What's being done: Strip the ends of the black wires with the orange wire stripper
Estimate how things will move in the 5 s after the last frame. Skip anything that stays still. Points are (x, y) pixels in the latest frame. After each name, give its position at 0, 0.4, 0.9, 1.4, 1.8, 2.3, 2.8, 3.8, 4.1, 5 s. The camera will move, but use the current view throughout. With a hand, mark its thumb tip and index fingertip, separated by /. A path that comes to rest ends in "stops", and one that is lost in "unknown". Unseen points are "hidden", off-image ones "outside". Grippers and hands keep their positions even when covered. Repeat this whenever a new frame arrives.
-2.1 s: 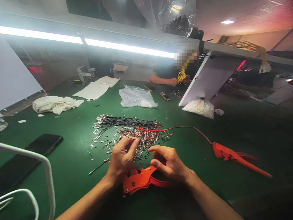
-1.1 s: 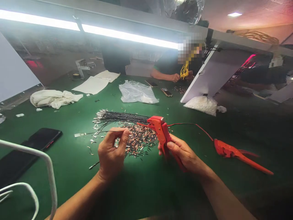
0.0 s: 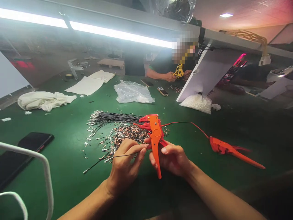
orange wire stripper: (157, 135) (159, 133) (157, 137) (156, 139) (156, 141) (156, 138) (155, 142) (163, 132) (165, 132) (167, 132)
black wire with metal terminal: (125, 155) (135, 180) (139, 204) (138, 211) (138, 208) (138, 213) (149, 199) (166, 177) (163, 172) (168, 180)
left hand: (143, 151)/(149, 148) (157, 169)/(162, 162) (166, 186)/(171, 179) (165, 186)/(167, 182) (164, 190)/(166, 185) (162, 179)/(166, 174) (161, 183)/(166, 179) (161, 184)/(167, 180) (159, 179)/(163, 175) (163, 188)/(166, 186)
right hand: (163, 152)/(148, 141) (160, 154)/(149, 135) (165, 167)/(146, 143) (164, 173)/(144, 151) (165, 178)/(143, 156) (161, 171)/(144, 153) (160, 176)/(145, 160) (163, 138)/(157, 141) (161, 137)/(160, 148) (164, 155)/(155, 140)

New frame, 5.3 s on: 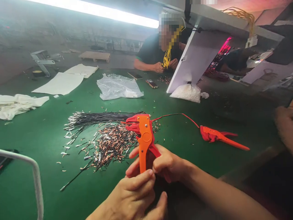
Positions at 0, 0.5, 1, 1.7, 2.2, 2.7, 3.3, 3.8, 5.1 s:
orange wire stripper: (146, 139) (140, 150) (149, 135) (145, 152) (142, 158) (143, 155) (145, 142) (149, 143) (147, 150)
black wire with metal terminal: (158, 184) (156, 183) (154, 181) (91, 197) (101, 199) (109, 197) (98, 173) (124, 203) (76, 175)
left hand: (155, 195)/(167, 195) (158, 201)/(165, 202) (146, 197)/(150, 193) (115, 157)/(121, 153) (124, 165)/(130, 161) (126, 164)/(131, 160) (125, 158)/(131, 159) (137, 172)/(142, 169) (109, 156)/(111, 159)
right hand: (158, 174)/(133, 159) (157, 180)/(152, 187) (157, 170)/(138, 147) (144, 185)/(133, 169) (137, 193)/(134, 181) (137, 178)/(142, 183) (143, 157)/(135, 157) (144, 174)/(138, 162) (150, 182)/(134, 169)

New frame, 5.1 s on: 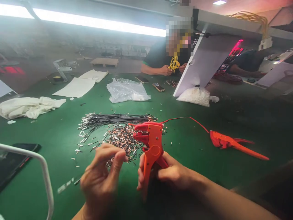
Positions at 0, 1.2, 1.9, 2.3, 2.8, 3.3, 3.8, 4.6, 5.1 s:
orange wire stripper: (155, 152) (151, 163) (150, 163) (151, 162) (154, 161) (154, 154) (167, 136) (165, 136) (158, 135)
black wire with metal terminal: (92, 168) (92, 145) (97, 144) (97, 143) (100, 145) (102, 142) (108, 141) (132, 163) (138, 175)
left hand: (119, 154)/(121, 156) (115, 142)/(112, 141) (118, 141)/(117, 144) (120, 142)/(118, 145) (121, 144)/(120, 147) (119, 140)/(119, 145) (124, 138)/(126, 143) (145, 160)/(149, 163) (146, 162)/(152, 166)
right hand: (158, 183)/(142, 168) (160, 194)/(141, 185) (158, 194)/(141, 188) (149, 196)/(146, 190) (148, 190)/(152, 190) (151, 181)/(149, 178) (163, 153)/(153, 148) (154, 149)/(155, 144) (153, 149)/(152, 147)

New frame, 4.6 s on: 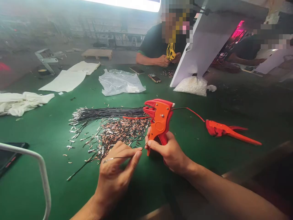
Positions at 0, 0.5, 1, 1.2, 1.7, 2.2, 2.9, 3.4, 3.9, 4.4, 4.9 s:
orange wire stripper: (159, 127) (153, 127) (160, 117) (161, 115) (158, 116) (159, 119) (157, 123) (153, 126) (143, 134) (146, 136) (152, 126)
black wire with metal terminal: (125, 157) (130, 168) (131, 159) (133, 158) (132, 155) (126, 151) (104, 155) (124, 186) (147, 184) (162, 183) (115, 173)
left hand: (139, 153)/(143, 155) (140, 155)/(145, 158) (140, 151)/(146, 150) (141, 153)/(146, 152) (142, 151)/(146, 151) (137, 149)/(141, 146) (120, 144)/(123, 142) (134, 160)/(138, 159) (156, 180)/(161, 186) (155, 188)/(162, 194) (128, 153)/(132, 157)
right hand: (147, 141)/(148, 136) (147, 142)/(146, 139) (150, 128)/(150, 123) (150, 127)/(151, 122) (149, 130)/(149, 124) (148, 133)/(149, 128) (147, 142)/(146, 133) (144, 137)/(138, 132) (140, 155)/(133, 153) (146, 165)/(138, 164) (148, 139)/(144, 136)

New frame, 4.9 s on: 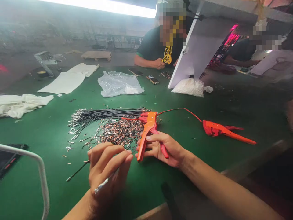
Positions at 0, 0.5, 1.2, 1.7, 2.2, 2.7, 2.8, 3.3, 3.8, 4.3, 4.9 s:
orange wire stripper: (150, 126) (155, 128) (144, 143) (146, 142) (147, 139) (153, 127) (151, 132) (150, 135) (146, 147) (143, 151) (147, 152)
black wire with metal terminal: (114, 172) (102, 171) (109, 177) (107, 169) (118, 166) (128, 171) (121, 164) (112, 147) (101, 133) (95, 139) (93, 139)
left hand: (127, 153)/(131, 157) (113, 146)/(118, 149) (120, 154)/(126, 159) (121, 153)/(128, 156) (124, 154)/(130, 157) (132, 161)/(137, 167) (130, 157)/(135, 164) (122, 143)/(126, 152) (104, 128)/(109, 136) (107, 132)/(110, 139) (110, 133)/(113, 143)
right hand: (146, 139)/(143, 136) (155, 155)/(140, 136) (144, 166)/(133, 162) (146, 163)/(140, 165) (145, 152)/(146, 162) (152, 145)/(139, 141) (151, 152)/(135, 149) (152, 159)/(133, 150) (148, 175)/(129, 162) (146, 178)/(132, 169) (144, 170)/(143, 175)

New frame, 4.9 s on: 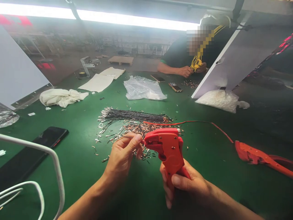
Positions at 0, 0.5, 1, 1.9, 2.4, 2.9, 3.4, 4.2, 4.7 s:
orange wire stripper: (173, 161) (175, 159) (169, 162) (170, 162) (172, 162) (175, 162) (182, 147) (176, 148) (169, 150)
black wire with metal terminal: (126, 137) (127, 137) (126, 136) (130, 138) (129, 138) (128, 136) (122, 135) (149, 153) (157, 178)
left hand: (142, 135)/(142, 144) (142, 136)/(143, 139) (140, 133)/(137, 142) (145, 138)/(138, 149) (145, 137)/(140, 146) (145, 137)/(139, 145) (138, 133)/(137, 142) (165, 158)/(162, 164) (167, 173)/(175, 178)
right hand: (172, 180)/(166, 184) (175, 176)/(172, 187) (172, 180)/(162, 184) (171, 181)/(162, 182) (175, 182)/(169, 189) (178, 180)/(175, 190) (179, 167)/(164, 160) (166, 169)/(164, 162) (167, 166)/(164, 158)

